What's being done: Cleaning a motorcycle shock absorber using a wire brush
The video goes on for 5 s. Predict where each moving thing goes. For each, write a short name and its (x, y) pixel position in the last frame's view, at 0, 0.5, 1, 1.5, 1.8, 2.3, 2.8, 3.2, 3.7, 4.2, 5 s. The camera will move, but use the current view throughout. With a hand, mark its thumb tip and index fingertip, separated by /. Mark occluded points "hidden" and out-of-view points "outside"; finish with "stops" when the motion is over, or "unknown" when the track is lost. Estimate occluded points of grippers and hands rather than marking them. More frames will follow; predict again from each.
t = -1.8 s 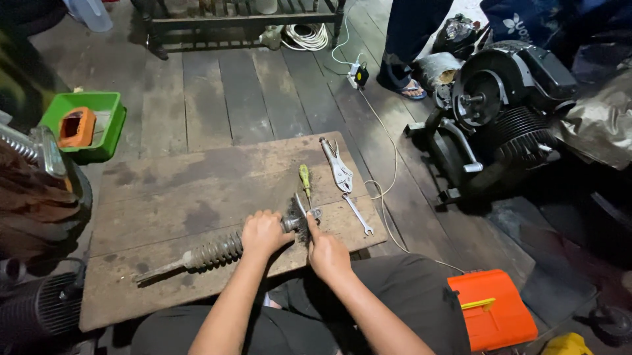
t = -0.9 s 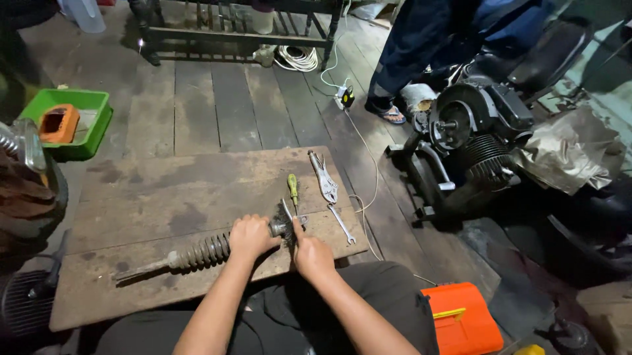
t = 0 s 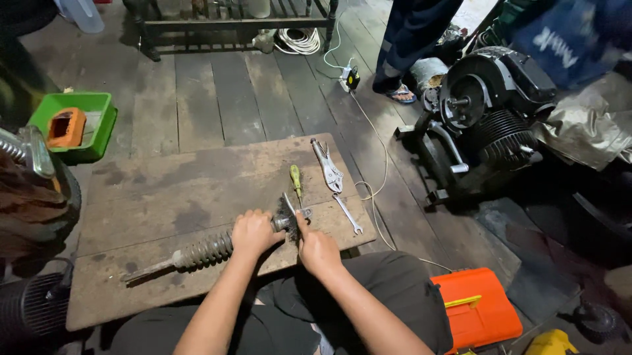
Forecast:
wire brush: (292, 218) (291, 218) (292, 219) (291, 212) (296, 225) (328, 203) (319, 198) (297, 207) (305, 223) (302, 222) (295, 204)
right hand: (303, 240)/(297, 214) (303, 242)/(298, 215) (303, 243)/(297, 216) (302, 236)/(295, 210) (309, 248)/(301, 222) (327, 213)/(331, 209) (316, 211)/(321, 214) (305, 223)/(307, 225) (313, 236)/(317, 237) (315, 240)/(309, 217) (305, 227)/(300, 200)

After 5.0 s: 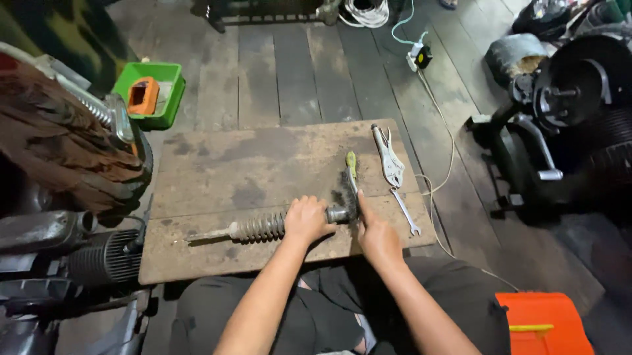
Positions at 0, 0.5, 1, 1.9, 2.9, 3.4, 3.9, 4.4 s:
wire brush: (353, 197) (350, 200) (353, 204) (346, 210) (353, 205) (353, 204) (353, 210) (350, 212)
right hand: (362, 223)/(358, 194) (361, 227)/(354, 197) (365, 231)/(365, 197) (357, 236)/(351, 207) (362, 232)/(359, 205) (362, 231)/(358, 201) (365, 238)/(359, 208) (363, 237)/(357, 209)

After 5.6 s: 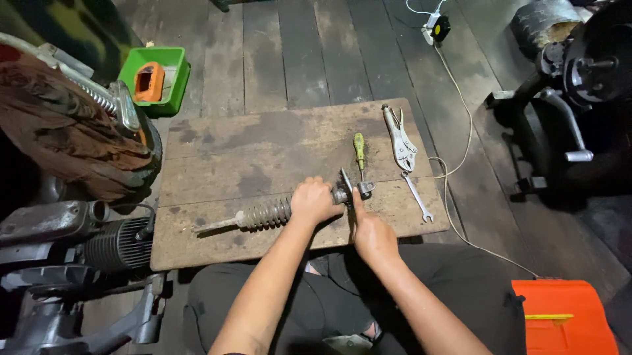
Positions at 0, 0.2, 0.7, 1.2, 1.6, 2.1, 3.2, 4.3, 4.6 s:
right hand: (359, 224)/(355, 191) (359, 223)/(355, 191) (366, 226)/(361, 196) (365, 225)/(360, 194) (362, 217)/(357, 187) (366, 223)/(360, 192) (370, 223)/(364, 192) (364, 215)/(363, 190) (374, 237)/(365, 203)

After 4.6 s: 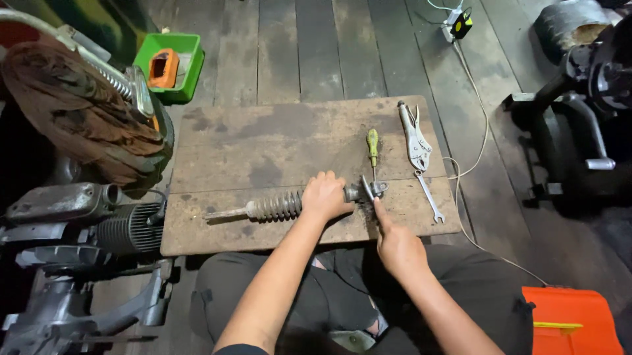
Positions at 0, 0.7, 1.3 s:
wire brush: (370, 202) (371, 189) (367, 181)
right hand: (385, 235)/(377, 200) (380, 219)/(376, 187) (371, 210)/(373, 178)

